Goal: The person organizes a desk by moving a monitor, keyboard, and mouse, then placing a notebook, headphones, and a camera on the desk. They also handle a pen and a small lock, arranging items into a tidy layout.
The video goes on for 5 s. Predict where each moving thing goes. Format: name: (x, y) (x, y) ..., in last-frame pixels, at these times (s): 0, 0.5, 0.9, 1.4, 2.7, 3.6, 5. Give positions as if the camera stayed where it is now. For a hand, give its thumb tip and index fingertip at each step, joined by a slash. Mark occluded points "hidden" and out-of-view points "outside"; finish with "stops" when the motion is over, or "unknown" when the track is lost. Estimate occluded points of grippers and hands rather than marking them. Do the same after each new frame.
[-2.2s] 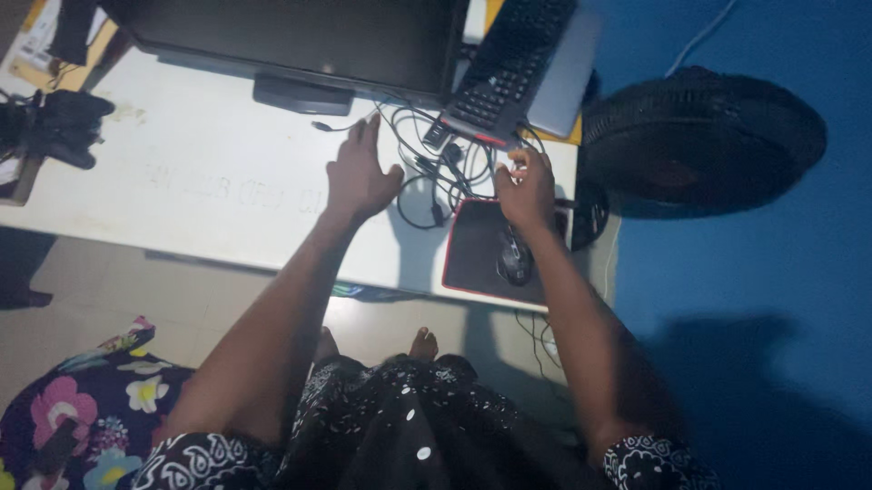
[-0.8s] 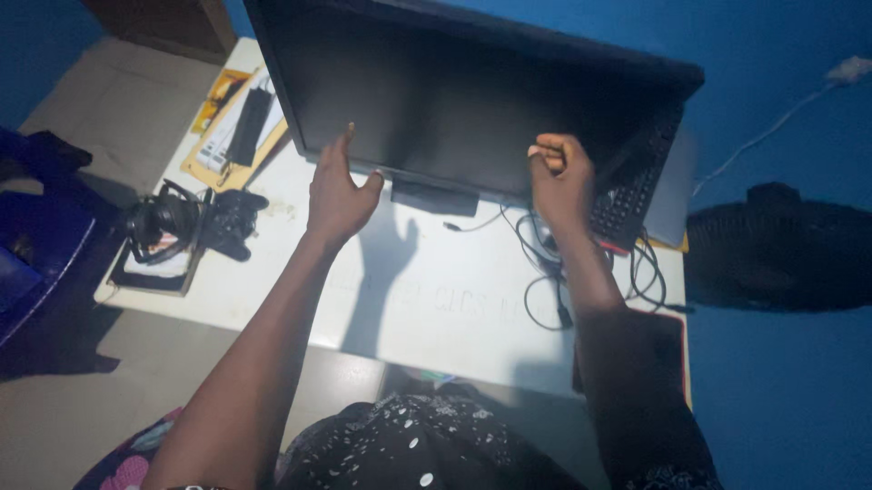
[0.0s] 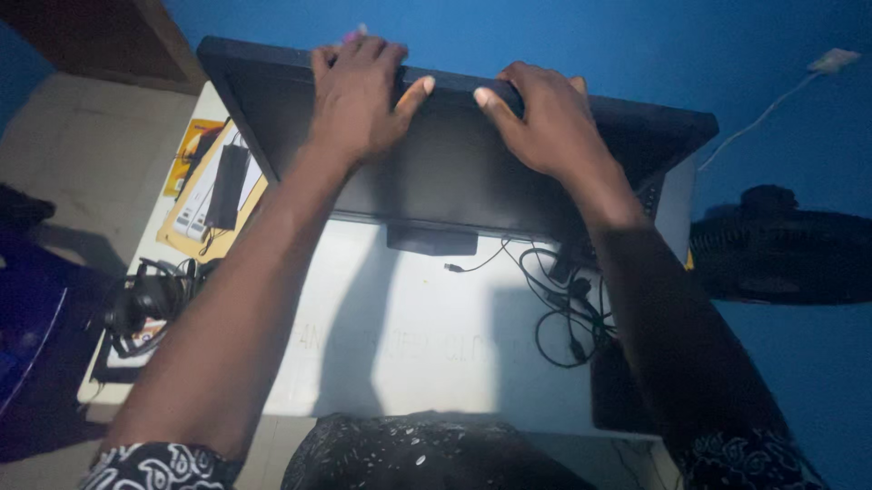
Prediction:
black computer monitor: (447, 143) (450, 148) (452, 149) (449, 160) (469, 177) (451, 167) (459, 190)
left hand: (431, 82)/(403, 47) (440, 112)/(406, 80) (422, 116)/(401, 78) (425, 117)/(407, 85) (419, 109)/(392, 23) (576, 149)/(492, 88) (543, 188)/(467, 107)
right hand: (482, 97)/(503, 83) (464, 112)/(503, 95) (475, 120)/(520, 103) (469, 134)/(516, 128) (541, 172)/(574, 167) (609, 209)/(621, 183) (543, 266)/(562, 246)

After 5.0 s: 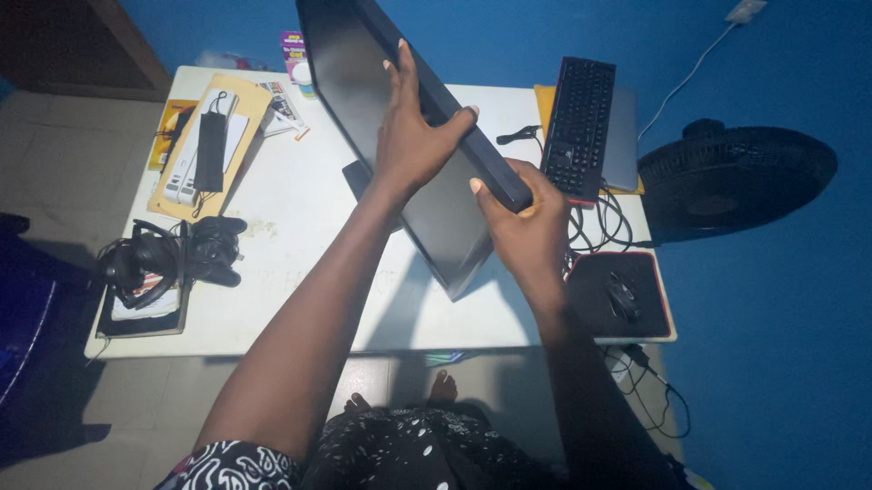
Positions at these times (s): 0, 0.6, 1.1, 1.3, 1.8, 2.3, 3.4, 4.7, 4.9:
black computer monitor: (409, 143) (406, 141) (409, 146) (408, 146) (426, 151) (416, 147) stops
left hand: (473, 116)/(392, 41) (465, 121)/(385, 41) (474, 120)/(393, 38) (478, 117)/(397, 41) (466, 107)/(408, 50) (362, 113)/(291, 60) (110, 113)/(40, 48) (347, 111)/(298, 38) (387, 107)/(339, 50)
right hand: (473, 183)/(491, 165) (471, 194)/(490, 170) (476, 192)/(494, 169) (476, 194)/(493, 172) (487, 123)/(492, 110) (406, 86)/(418, 68) (156, 108)/(179, 100) (460, 105)/(467, 112) (491, 127)/(500, 125)

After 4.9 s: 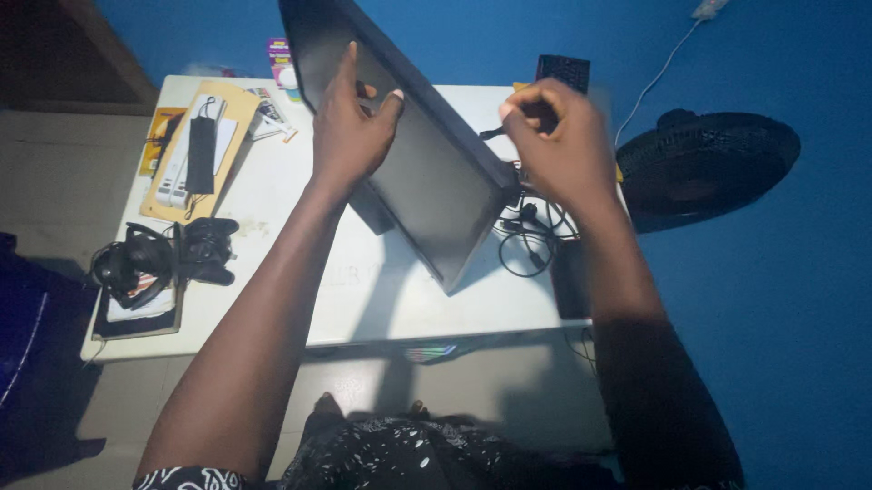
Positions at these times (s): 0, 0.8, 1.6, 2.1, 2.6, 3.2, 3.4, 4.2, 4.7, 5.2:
black computer monitor: (416, 143) (391, 137) (386, 144) (379, 148) (374, 151) (349, 155) (300, 154) stops
left hand: (396, 101)/(345, 46) (474, 134)/(384, 85) (427, 151)/(360, 79) (387, 172)/(338, 99) (357, 191)/(325, 105) (373, 163)/(325, 92) (385, 145)/(335, 46) (495, 105)/(468, 44) (508, 80)/(478, 39) (474, 77)/(446, 63)
right hand: (504, 112)/(511, 111) (472, 198)/(477, 157) (400, 216)/(426, 181) (351, 237)/(398, 188) (289, 258)/(360, 216) (385, 242)/(421, 204) (477, 185)/(492, 162) (597, 62)/(603, 55) (588, 32)/(590, 25) (569, 52)/(567, 47)

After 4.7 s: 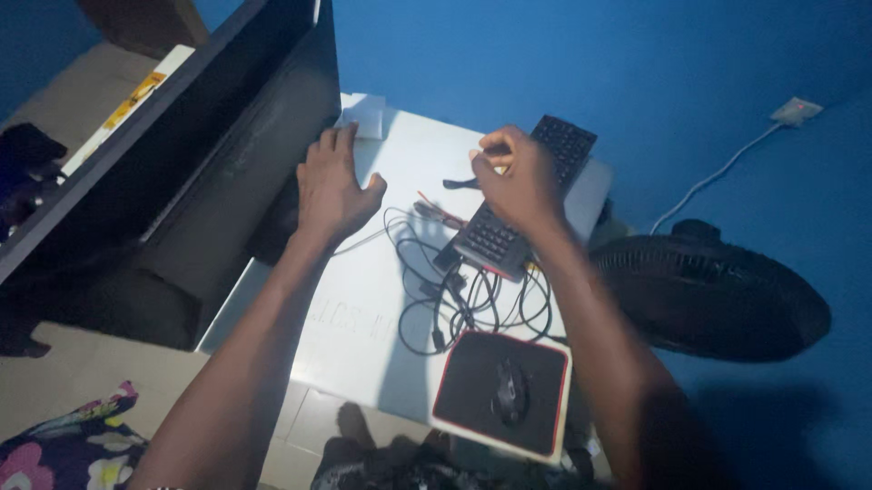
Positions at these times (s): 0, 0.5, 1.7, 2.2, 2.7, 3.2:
white toilet paper roll: (362, 116) (362, 116) (449, 140) (463, 171) (456, 159) (396, 176)
left hand: (376, 179)/(348, 123) (411, 146)/(386, 123) (446, 127)/(417, 126) (465, 155)/(450, 163) (456, 160)/(437, 155) (376, 177)/(376, 168)
right hand: (471, 153)/(483, 144) (478, 161)/(483, 152) (486, 166)/(492, 151) (469, 213)/(485, 171) (455, 224)/(462, 222) (442, 246)/(443, 233)

